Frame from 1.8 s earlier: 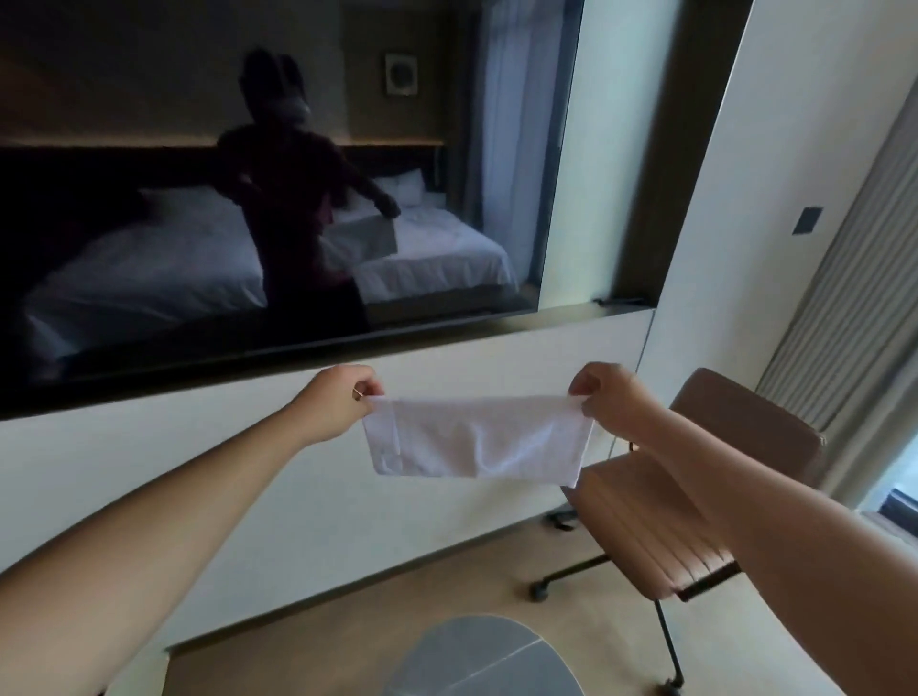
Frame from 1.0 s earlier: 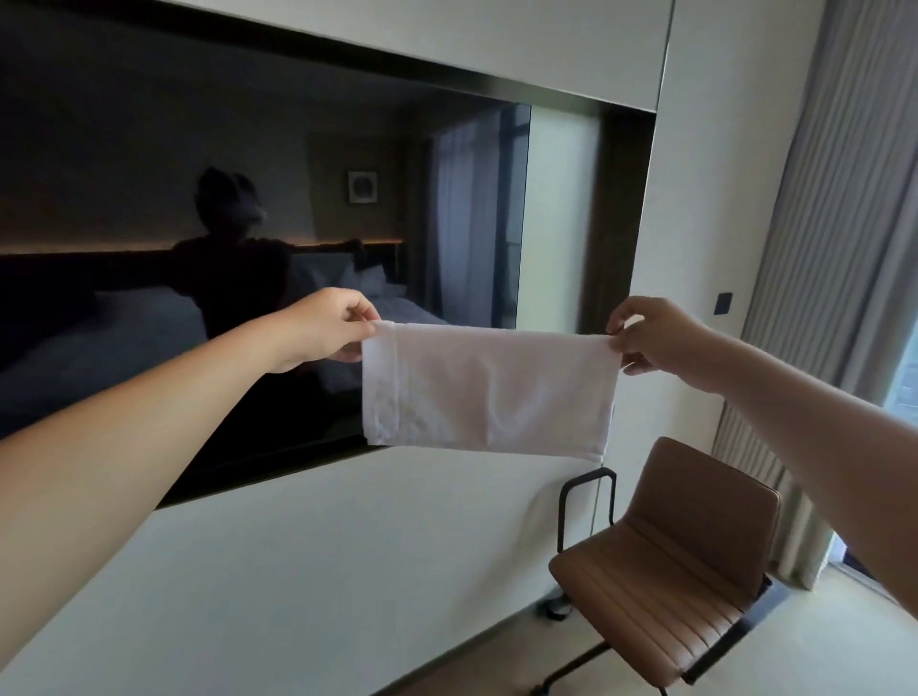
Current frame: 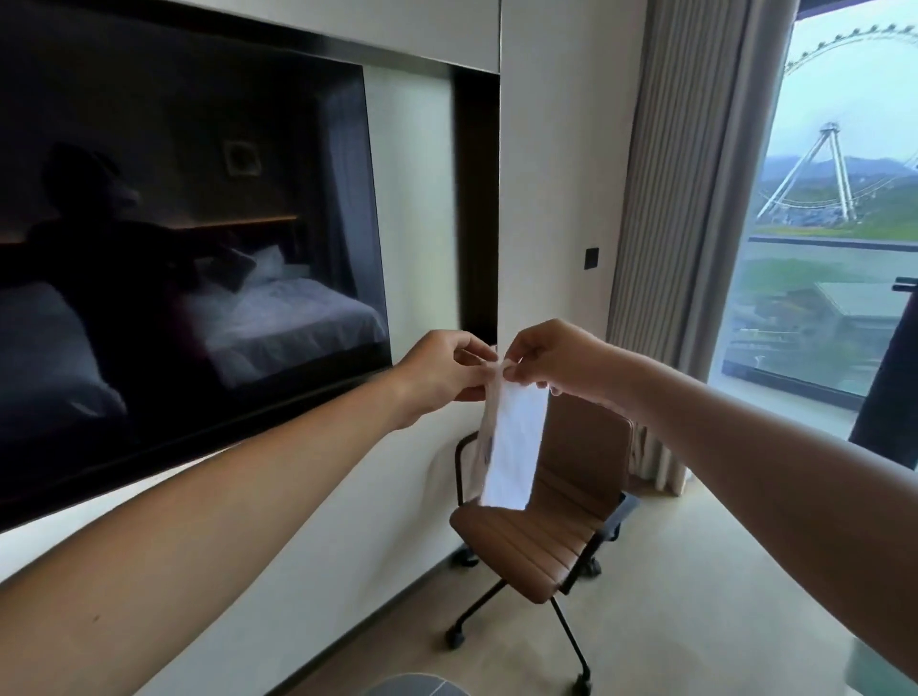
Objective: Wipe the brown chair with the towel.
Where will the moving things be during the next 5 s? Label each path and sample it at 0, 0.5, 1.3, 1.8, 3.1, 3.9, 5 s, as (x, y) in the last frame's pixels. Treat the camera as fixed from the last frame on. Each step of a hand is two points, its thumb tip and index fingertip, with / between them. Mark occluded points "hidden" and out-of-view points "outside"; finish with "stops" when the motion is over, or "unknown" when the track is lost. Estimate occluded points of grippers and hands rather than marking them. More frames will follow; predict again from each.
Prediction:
white towel: (512, 438) (665, 446) (605, 378) (599, 373) (582, 520) (610, 512) (631, 492)
brown leather swivel chair: (548, 509) (548, 509) (548, 509) (548, 509) (560, 477) (561, 481) (566, 486)
left hand: (497, 371)/(493, 363) (662, 375)/(655, 366) (568, 353)/(580, 348) (589, 352)/(586, 350) (574, 509)/(571, 509) (616, 518)/(616, 514) (625, 492)/(626, 488)
right hand: (510, 375)/(510, 374) (659, 379)/(684, 403) (630, 360)/(625, 343) (597, 350)/(596, 346) (597, 537)/(592, 537) (628, 527)/(620, 525) (647, 498)/(630, 495)

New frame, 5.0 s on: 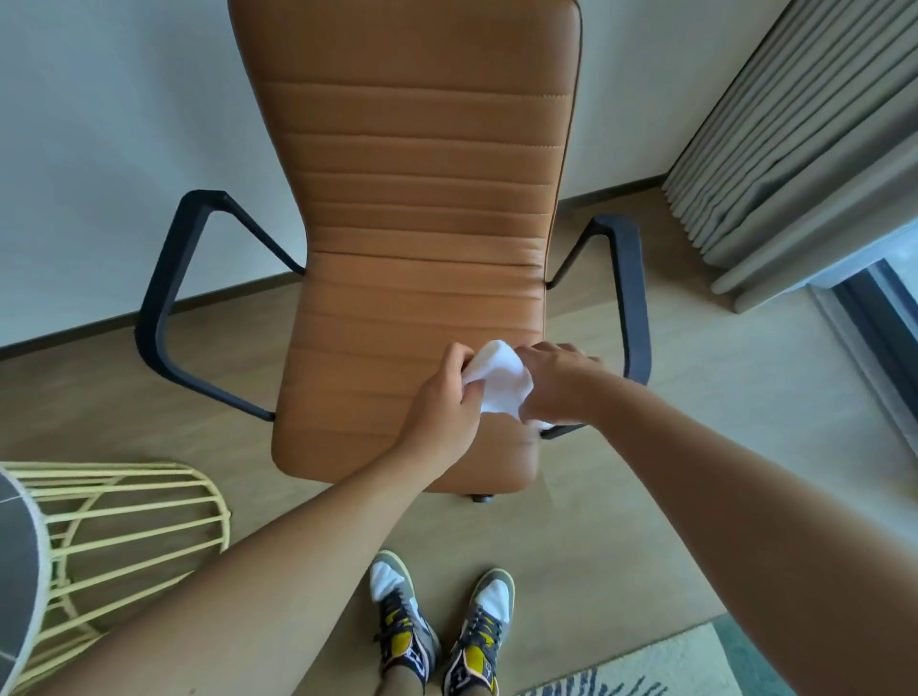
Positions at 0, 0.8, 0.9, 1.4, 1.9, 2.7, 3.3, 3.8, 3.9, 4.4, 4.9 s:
white towel: (499, 379) (421, 400) (421, 399) (430, 392) (420, 378) (395, 367) (417, 401) (423, 474) (422, 490) (424, 506) (412, 463)
brown leather swivel chair: (425, 273) (420, 275) (421, 273) (389, 275) (373, 270) (358, 267) (380, 307) (382, 375) (381, 390) (384, 411) (386, 392)
left hand: (471, 380)/(478, 376) (378, 408)/(379, 368) (382, 409)/(381, 367) (401, 414)/(387, 379) (387, 400)/(372, 365) (362, 386)/(353, 349) (380, 422)/(372, 384) (386, 498)/(376, 455) (387, 513)/(377, 470) (387, 503)/(381, 484) (388, 443)/(388, 434)
right hand: (529, 407)/(516, 370) (435, 402)/(463, 360) (431, 404)/(462, 362) (442, 386)/(464, 338) (430, 373)/(447, 326) (409, 362)/(430, 319) (431, 398)/(449, 353) (438, 470)/(457, 419) (439, 485)/(459, 434) (439, 488)/(442, 449) (410, 441)/(403, 417)

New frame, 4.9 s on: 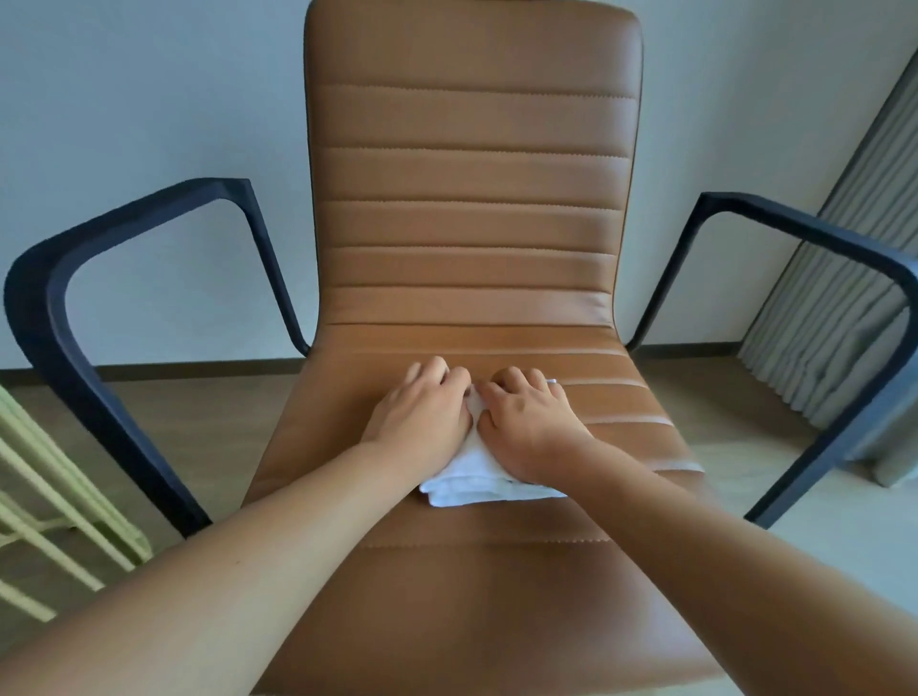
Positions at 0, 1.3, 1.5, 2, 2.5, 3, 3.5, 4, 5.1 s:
white towel: (479, 452) (431, 477) (405, 492) (368, 536) (345, 565) (328, 565) (378, 457) (286, 411) (458, 456)
brown leather swivel chair: (468, 337) (428, 356) (405, 372) (353, 410) (325, 426) stops
left hand: (458, 392)/(458, 389) (404, 416)/(414, 411) (376, 436)/(387, 433) (327, 478)/(340, 470) (281, 497)/(314, 490) (228, 532)/(241, 474) (236, 530)/(248, 472) (239, 533)/(246, 499) (232, 529)/(240, 495)
right hand: (485, 407)/(477, 390) (438, 429)/(431, 386) (412, 448)/(406, 400) (378, 484)/(374, 463) (311, 558)/(332, 479) (283, 575)/(320, 483) (322, 485)/(324, 436) (223, 454)/(231, 410) (410, 477)/(406, 423)

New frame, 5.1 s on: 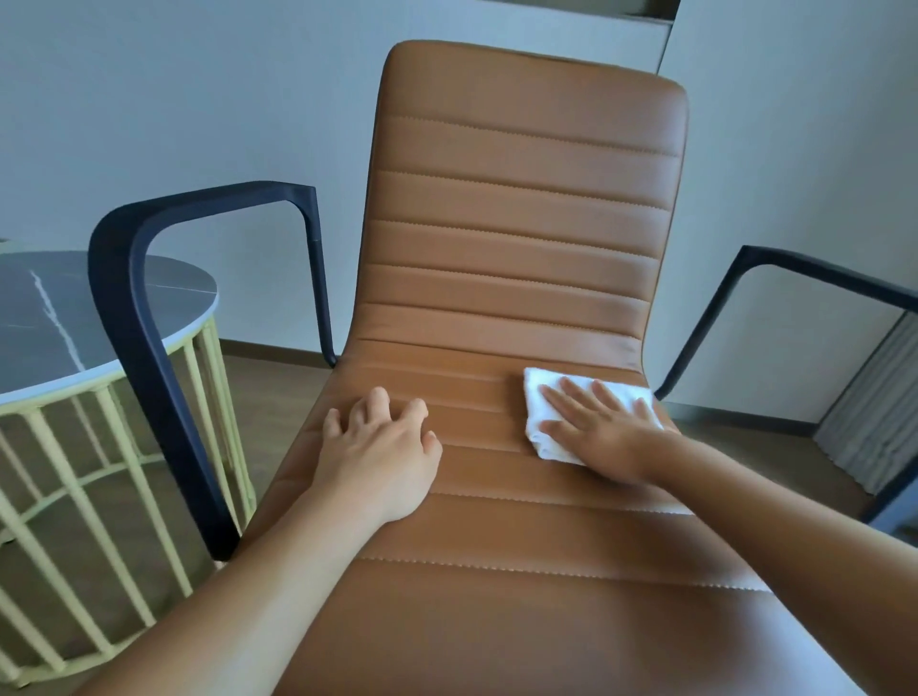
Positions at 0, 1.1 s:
white towel: (588, 418) (422, 373)
left hand: (425, 426)/(420, 411) (409, 403)/(404, 382)
right hand: (549, 426)/(542, 389) (394, 411)/(375, 382)

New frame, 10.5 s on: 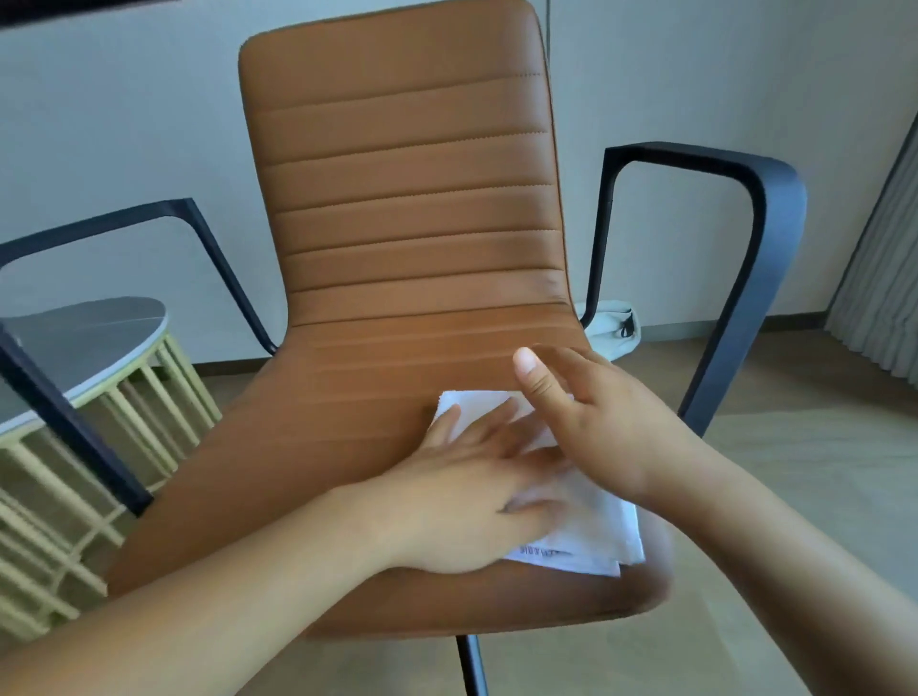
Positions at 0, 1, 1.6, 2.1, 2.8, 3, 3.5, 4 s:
white towel: (538, 481) (272, 456) (405, 361) (448, 352) (406, 369) (395, 346) (387, 384) (399, 383)
left hand: (561, 500)/(592, 435) (300, 447)/(304, 403) (429, 359)/(426, 335) (479, 363)/(465, 352) (383, 378)/(356, 382) (344, 321)/(348, 339) (279, 354)/(302, 329) (381, 372)/(388, 342)
right hand: (526, 351)/(521, 355) (385, 462)/(398, 381) (427, 421)/(446, 360) (462, 400)/(480, 389) (426, 383)/(450, 361) (383, 411)/(399, 390) (422, 355)/(441, 364) (396, 373)/(417, 344)

